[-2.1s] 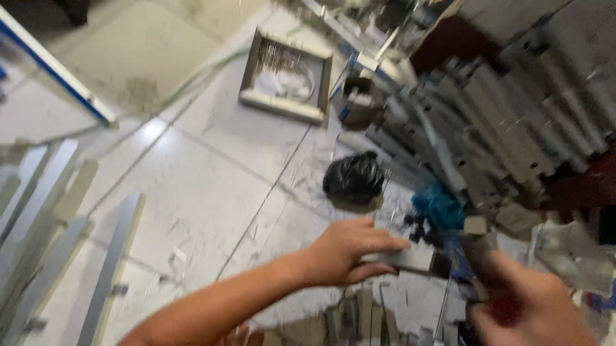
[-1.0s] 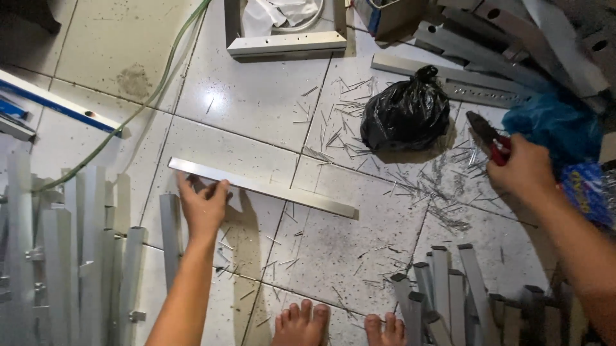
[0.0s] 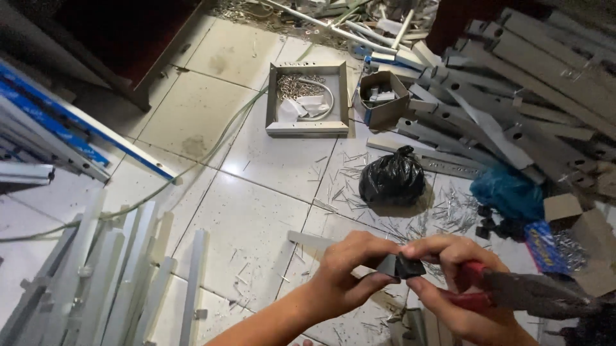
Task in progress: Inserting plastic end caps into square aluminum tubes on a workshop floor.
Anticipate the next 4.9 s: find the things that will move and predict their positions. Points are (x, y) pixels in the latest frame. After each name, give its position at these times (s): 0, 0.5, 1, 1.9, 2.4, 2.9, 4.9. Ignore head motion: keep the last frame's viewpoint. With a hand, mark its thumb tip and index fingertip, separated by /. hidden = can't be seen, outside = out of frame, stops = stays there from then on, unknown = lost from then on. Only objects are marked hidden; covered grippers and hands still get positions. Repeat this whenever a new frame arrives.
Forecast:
red-handled pliers: (515, 291) (485, 326) (437, 293) (409, 277) (414, 247) outside hidden
square aluminum tube: (332, 248) (345, 279) (361, 284) (315, 270) (311, 253) (454, 306) hidden
black plastic end cap: (409, 266) (411, 273) (402, 283) (346, 271) (334, 248) (398, 209) hidden
left hand: (394, 276)/(398, 251) (397, 297)/(399, 268) (380, 300)/(393, 273) (353, 293)/(361, 262) (328, 270)/(332, 240) (413, 245)/(414, 231) unknown
right hand: (416, 287)/(451, 280) (417, 303)/(449, 305) (404, 304)/(414, 277) (436, 317)/(435, 289) (445, 292)/(445, 260) outside (336, 177)/(322, 175)

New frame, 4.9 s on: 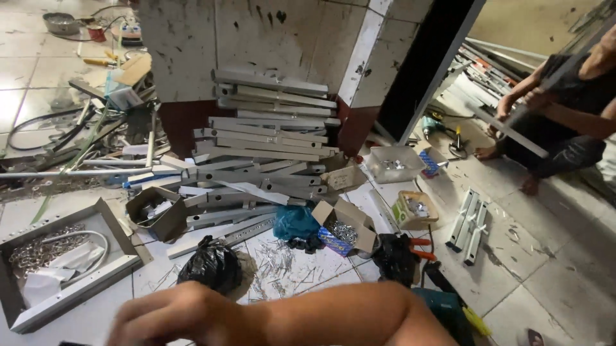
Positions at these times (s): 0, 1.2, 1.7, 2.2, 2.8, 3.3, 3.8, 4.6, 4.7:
red-handled pliers: hidden outside (291, 343) (307, 321) outside (293, 323) (293, 302) (299, 294) (315, 273)
right hand: outside outside outside outside/(272, 341) outside outside (298, 340)/(282, 325) (324, 298)/(306, 290) (329, 281)/(313, 272)

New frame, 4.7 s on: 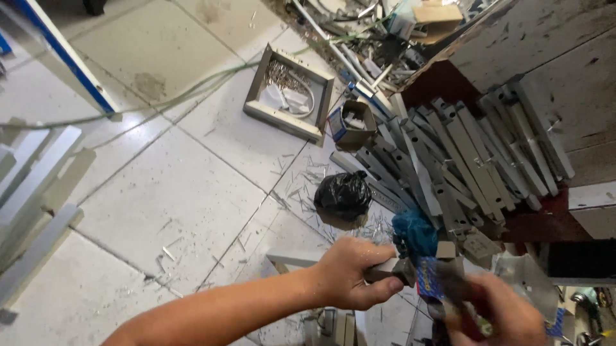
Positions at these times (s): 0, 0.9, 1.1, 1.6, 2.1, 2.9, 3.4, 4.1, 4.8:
red-handled pliers: (452, 293) (428, 292) (455, 289) (458, 274) (422, 245) (429, 245) (447, 273) (507, 340) (485, 332)
square aluminum tube: (337, 264) (335, 267) (338, 270) (306, 206) (211, 205) (230, 201) (246, 214) (371, 279) (364, 284)
black plastic end cap: (405, 271) (400, 276) (397, 279) (314, 189) (145, 153) (199, 137) (206, 154) (241, 198) (296, 266)
black plastic end cap: hidden hidden hidden hidden hidden (409, 242) (410, 272) (411, 285) (418, 295)
left hand: (399, 285)/(383, 279) (388, 304)/(379, 285) (386, 305)/(375, 290) (320, 224)/(335, 205) (189, 175)/(165, 172) (260, 252)/(264, 211) (284, 275)/(298, 262) (394, 301)/(412, 277) (392, 311)/(399, 289)
right hand: (456, 311)/(454, 292) (460, 299)/(458, 300) (444, 322)/(456, 298) (442, 282)/(446, 261) (420, 256)/(427, 253) (408, 250)/(418, 249) (419, 285)/(426, 280) (412, 306)/(451, 310) (425, 318)/(448, 317)

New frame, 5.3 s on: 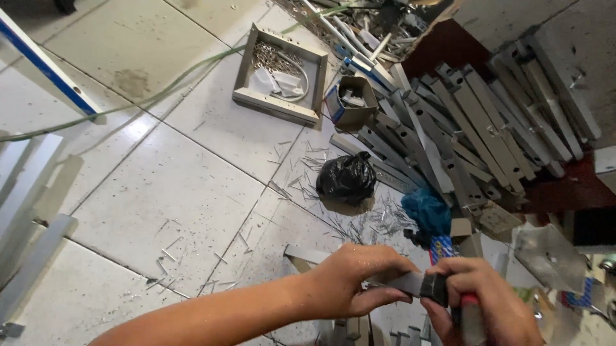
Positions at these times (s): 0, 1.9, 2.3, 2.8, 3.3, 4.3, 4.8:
red-handled pliers: (471, 317) (445, 265) (543, 285) (513, 279) (444, 273) (374, 267) (382, 246)
square aluminum tube: (361, 270) (335, 252) (341, 252) (345, 258) (364, 220) hidden hidden
black plastic end cap: (287, 252) (271, 250) (274, 244) (279, 242) hidden hidden hidden
black plastic end cap: (434, 286) (404, 252) (408, 257) (408, 268) (405, 210) hidden hidden
left hand: (400, 296)/(410, 276) (395, 262)/(394, 261) (391, 270)/(390, 265) (394, 289)/(390, 274) (365, 238)/(366, 220) (264, 269)/(263, 260) (100, 273)/(69, 247)
right hand: (430, 305)/(451, 303) (460, 302)/(459, 279) (474, 300)/(478, 273) (461, 310)/(460, 287) outside (382, 282)/(378, 265) (213, 326)/(207, 334)

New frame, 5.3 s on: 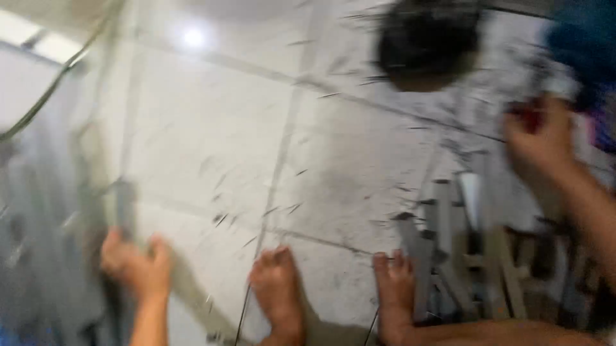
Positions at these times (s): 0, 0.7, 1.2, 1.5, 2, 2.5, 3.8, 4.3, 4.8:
red-handled pliers: (531, 111) (518, 211) (563, 275) (613, 247) (455, 178) (446, 185) outside outside outside
square aluminum tube: (123, 231) (123, 231) (123, 231) (123, 231) (123, 231) (188, 186) outside outside outside
black plastic end cap: hidden hidden hidden (600, 245) (445, 189) (426, 199) hidden outside outside
left hand: (155, 242)/(118, 231) (319, 211)/(314, 171) (508, 292)/(527, 228) (381, 161)/(386, 143) (176, 216)/(137, 202) (193, 206)/(182, 184) outside outside outside
right hand: (499, 112)/(518, 84) (502, 217)/(515, 205) (540, 267)/(556, 267) (579, 247)/(604, 234) (449, 194)/(442, 176) (436, 195)/(422, 191) outside outside outside

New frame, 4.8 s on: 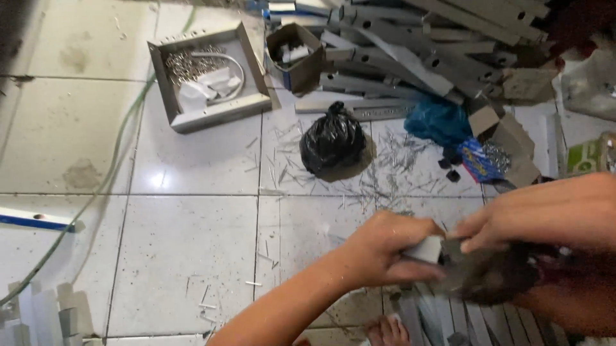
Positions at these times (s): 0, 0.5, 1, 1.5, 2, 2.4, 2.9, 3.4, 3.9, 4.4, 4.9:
red-handled pliers: (501, 274) (551, 244) (426, 190) (265, 115) (276, 123) (444, 217) (456, 226) (423, 256) (420, 232) (522, 185) (493, 189)
square aluminum tube: (409, 248) (433, 256) (385, 313) (171, 327) (279, 263) (346, 222) (357, 236) (344, 226) (338, 210) (346, 211) (350, 213)
black plastic end cap: (452, 250) (456, 243) (220, 134) (217, 118) (197, 164) hidden hidden hidden hidden hidden hidden
left hand: (439, 278)/(436, 251) (449, 287)/(429, 264) (362, 334)/(380, 294) (215, 330)/(199, 317) (286, 274)/(276, 262) (369, 250)/(359, 236) (388, 288)/(361, 275) (367, 269)/(355, 259) (339, 271)/(343, 249) (344, 271)/(346, 260) (348, 267)/(349, 258)
right hand: (487, 297)/(484, 264) (482, 228)/(505, 229) (412, 195)/(406, 190) (254, 127)/(258, 118) (264, 147)/(266, 142) (393, 248)/(388, 231) (420, 253)/(427, 244) (385, 251)/(384, 241) (409, 227)/(390, 226) (483, 210)/(475, 125) (470, 206)/(477, 201)

